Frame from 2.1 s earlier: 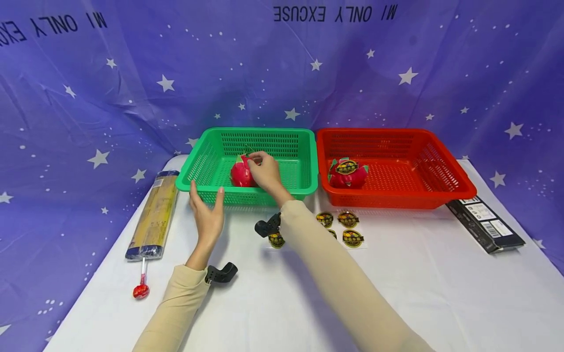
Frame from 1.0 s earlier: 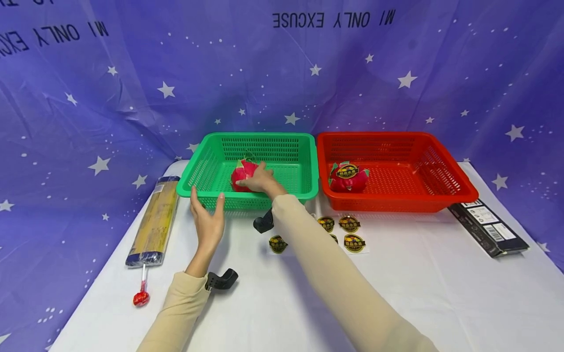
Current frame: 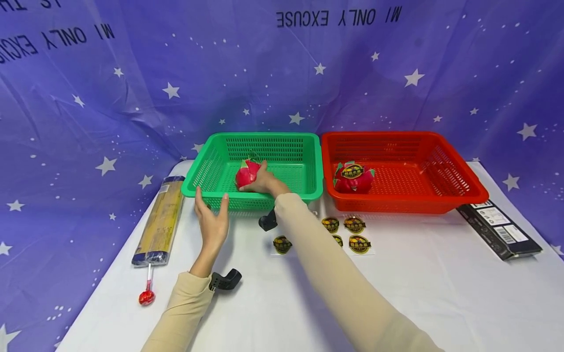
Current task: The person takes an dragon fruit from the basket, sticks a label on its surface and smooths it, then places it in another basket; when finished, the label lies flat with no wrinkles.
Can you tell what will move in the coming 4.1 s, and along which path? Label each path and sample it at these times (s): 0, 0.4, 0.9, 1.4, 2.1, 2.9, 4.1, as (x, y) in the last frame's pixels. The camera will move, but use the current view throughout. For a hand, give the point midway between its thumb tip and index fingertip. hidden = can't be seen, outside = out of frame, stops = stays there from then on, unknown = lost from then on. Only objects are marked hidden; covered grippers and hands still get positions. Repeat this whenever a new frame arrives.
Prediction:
pink dragon fruit: (248, 175) (248, 175) (248, 176) (251, 177) (251, 160) (304, 179) (319, 298)
right hand: (250, 173) (249, 172) (246, 174) (250, 170) (254, 154) (315, 178) (329, 302)

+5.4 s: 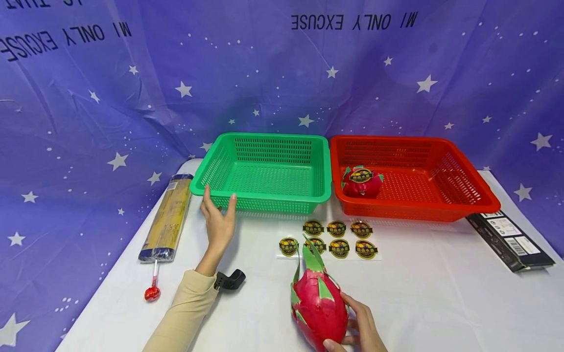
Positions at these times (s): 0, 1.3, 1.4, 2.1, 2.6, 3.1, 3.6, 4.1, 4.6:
left hand: (218, 190) (262, 211) (273, 218) (285, 237) stops
right hand: (330, 317) (359, 279) (360, 270) (333, 210) (323, 207) (318, 215) (317, 219) (316, 220) (315, 225)

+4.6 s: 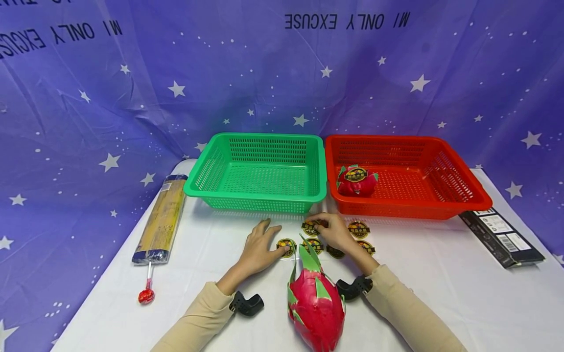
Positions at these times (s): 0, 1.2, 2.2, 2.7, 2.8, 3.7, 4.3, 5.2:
round black and gold label: (311, 228) (314, 228) (332, 304) (332, 324) (330, 325) (327, 319) (327, 307) (330, 303)
left hand: (282, 238) (280, 228) (317, 260) (321, 268) (321, 269) (318, 270) (314, 266) (314, 267)
right hand: (310, 224) (313, 225) (326, 295) (324, 313) (323, 314) (318, 314) (323, 297) (328, 292)

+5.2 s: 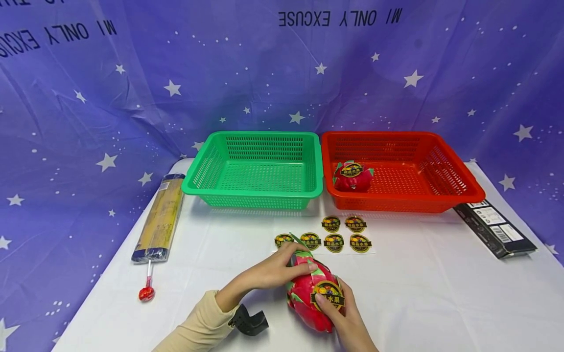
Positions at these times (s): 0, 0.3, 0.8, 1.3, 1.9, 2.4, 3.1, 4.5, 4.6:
right hand: (325, 285) (328, 283) (330, 280) (332, 281) (322, 282) (305, 311) (309, 304) (321, 287) (321, 287)

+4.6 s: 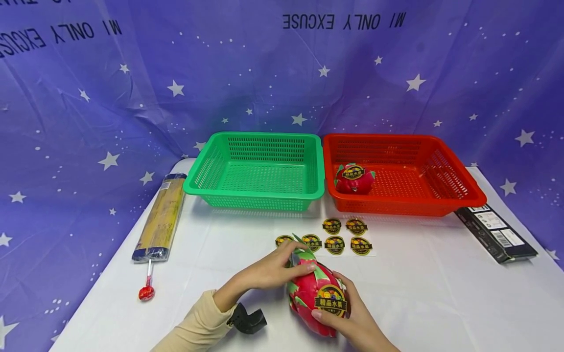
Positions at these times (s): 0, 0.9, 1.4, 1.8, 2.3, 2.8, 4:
pink dragon fruit: (317, 297) (344, 289) (382, 262) (411, 239) (421, 193) (405, 156) hidden
round black and gold label: (330, 302) (360, 300) (402, 277) (432, 255) (442, 208) (417, 151) hidden
left hand: (308, 259) (302, 227) (331, 205) (340, 196) (343, 190) (343, 191) unknown
right hand: (322, 289) (352, 285) (395, 262) (424, 240) (436, 197) (406, 149) unknown

